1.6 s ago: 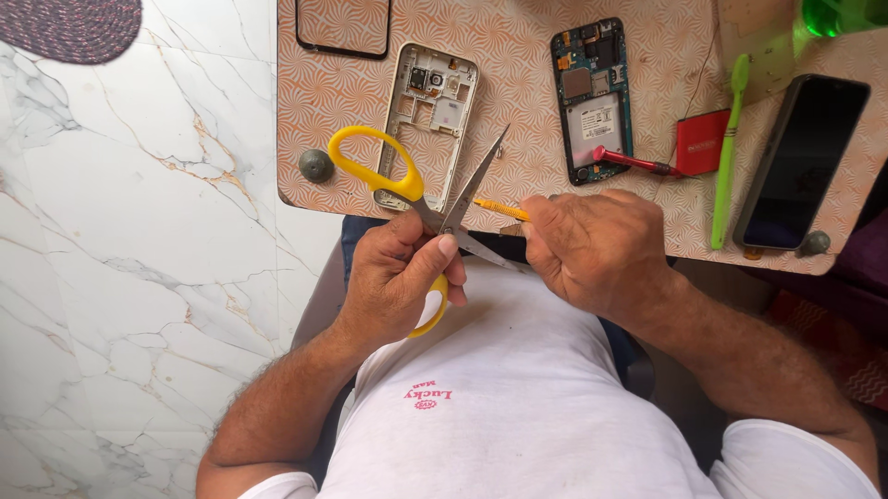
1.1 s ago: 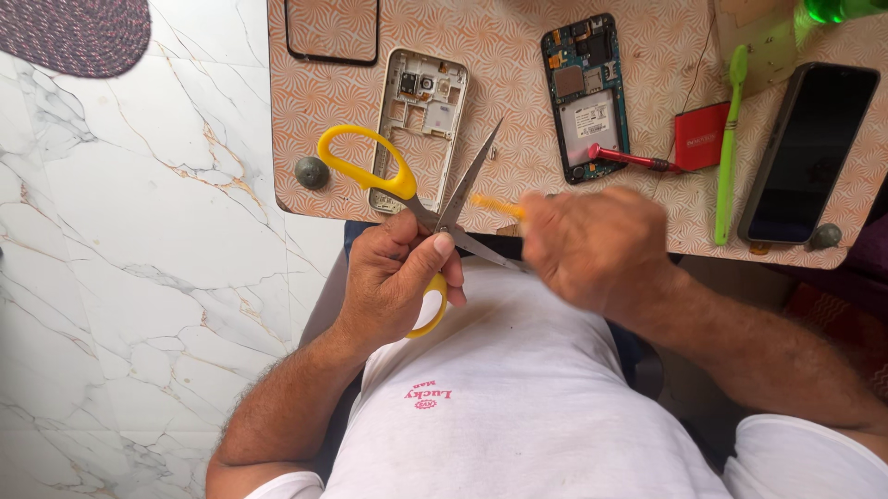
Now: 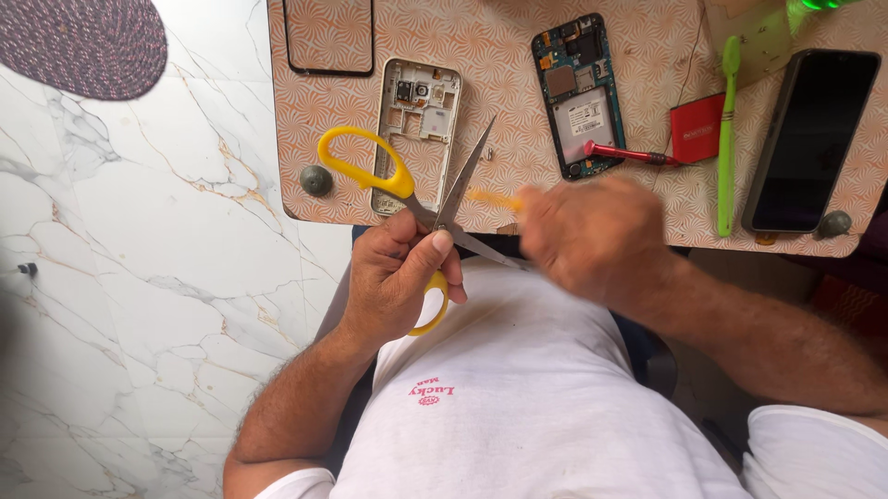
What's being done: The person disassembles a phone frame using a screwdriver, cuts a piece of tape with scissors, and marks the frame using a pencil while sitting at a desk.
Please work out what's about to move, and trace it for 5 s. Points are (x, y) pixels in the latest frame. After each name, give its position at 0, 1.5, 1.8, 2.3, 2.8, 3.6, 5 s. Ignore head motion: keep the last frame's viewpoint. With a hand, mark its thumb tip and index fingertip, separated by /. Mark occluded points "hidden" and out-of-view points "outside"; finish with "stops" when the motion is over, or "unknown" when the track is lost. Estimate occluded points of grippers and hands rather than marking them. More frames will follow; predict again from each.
yellow utility knife: (511, 202) (537, 189) (554, 170) (534, 195) (525, 202) (528, 205) (534, 192)
right hand: (526, 212)/(528, 193) (545, 205)/(553, 188) (550, 198)/(555, 185) (547, 191)/(564, 204) (544, 191)/(554, 193) (545, 194)/(558, 199) (539, 204)/(547, 187)

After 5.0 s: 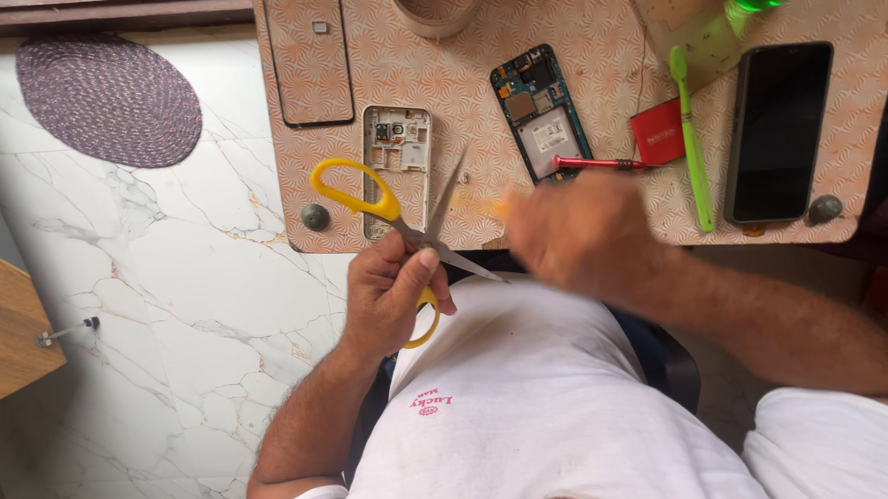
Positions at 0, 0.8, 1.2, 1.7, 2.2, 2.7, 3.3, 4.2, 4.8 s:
yellow-handled scissors: (423, 244) (419, 241) (418, 240) (421, 240) (419, 249) (424, 223) (426, 216) stops
yellow utility knife: (497, 208) (516, 171) (510, 183) (504, 202) (563, 132) (532, 216) (510, 184) (489, 199) (514, 158)
left hand: (428, 255)/(439, 262) (420, 256)/(431, 264) (418, 251)/(428, 263) (420, 247)/(429, 261) (429, 263)/(430, 245) (421, 232)/(412, 210) (421, 221)/(416, 198) stops
right hand: (504, 218)/(507, 202) (527, 192)/(543, 204) (517, 206)/(538, 223) (512, 208)/(519, 192) (583, 149)/(590, 144) (534, 231)/(542, 217) (509, 211)/(528, 221) (503, 206)/(514, 206) (514, 180)/(528, 181)

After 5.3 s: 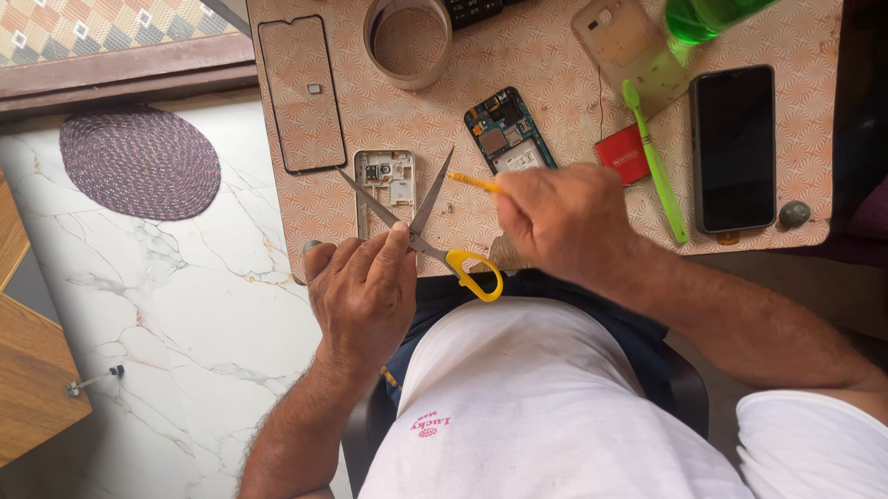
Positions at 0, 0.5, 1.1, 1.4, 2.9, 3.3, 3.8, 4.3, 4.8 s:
yellow-handled scissors: (413, 241) (413, 241) (407, 241) (404, 238) (491, 182) (540, 210) (704, 193) (631, 154) (567, 102)
yellow utility knife: (491, 187) (493, 182) (536, 113) (553, 67) (577, 75) stops
left hand: (407, 251)/(401, 226) (409, 249)/(402, 224) (403, 252)/(395, 230) (402, 250)/(387, 227) (483, 271)/(492, 267) (514, 290)/(525, 287) (318, 253)/(300, 239) (317, 223)/(287, 213) (320, 214)/(296, 196)
right hand: (494, 196)/(503, 191) (476, 185)/(488, 183) (536, 131)/(546, 127) (551, 75)/(564, 54) (494, 240)/(492, 216) (563, 267)/(545, 244) (772, 230)/(686, 205) (603, 175)/(640, 101) (582, 151)/(602, 105)

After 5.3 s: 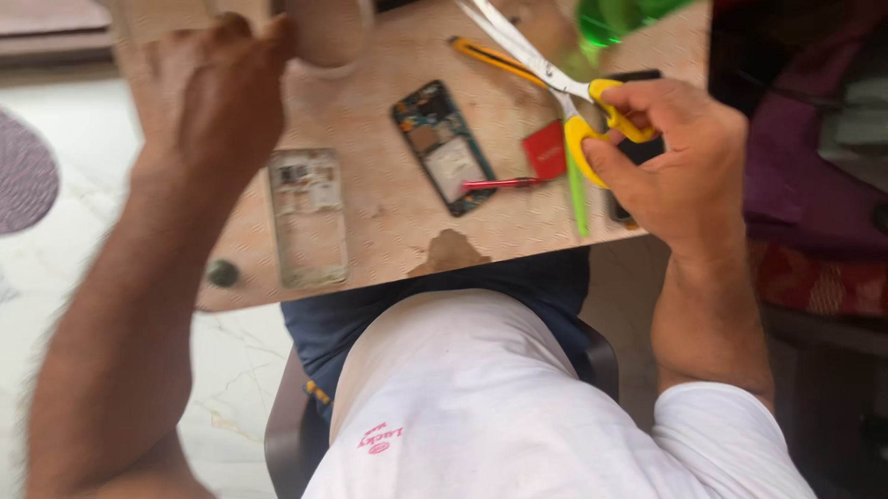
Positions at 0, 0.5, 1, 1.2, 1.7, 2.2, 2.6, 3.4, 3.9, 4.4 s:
yellow-handled scissors: (566, 89) (554, 119) (531, 125) (531, 125) (531, 125) (531, 125) (531, 125) (539, 119) (650, 137) (615, 196)
white tape roll: (327, 28) (391, 81) (459, 181) (478, 173) (471, 179) (478, 199) (485, 176) (409, 126) (373, 107) (364, 82)
left hand: (269, 43)/(291, 18) (330, 120)/(348, 104) (399, 199)/(409, 174) (386, 190)/(382, 168) (404, 198)/(400, 189) (406, 203)/(410, 205) (405, 181)/(411, 182) (348, 150)/(359, 162) (314, 126)/(327, 100) (292, 119)/(298, 85)
right hand: (589, 140)/(609, 106) (571, 165)/(589, 132) (509, 219)/(504, 134) (500, 210)/(524, 153) (490, 222)/(503, 183) (512, 234)/(523, 179) (514, 223)/(529, 156) (558, 172)/(568, 154) (644, 199)/(680, 104) (618, 262)/(603, 184)

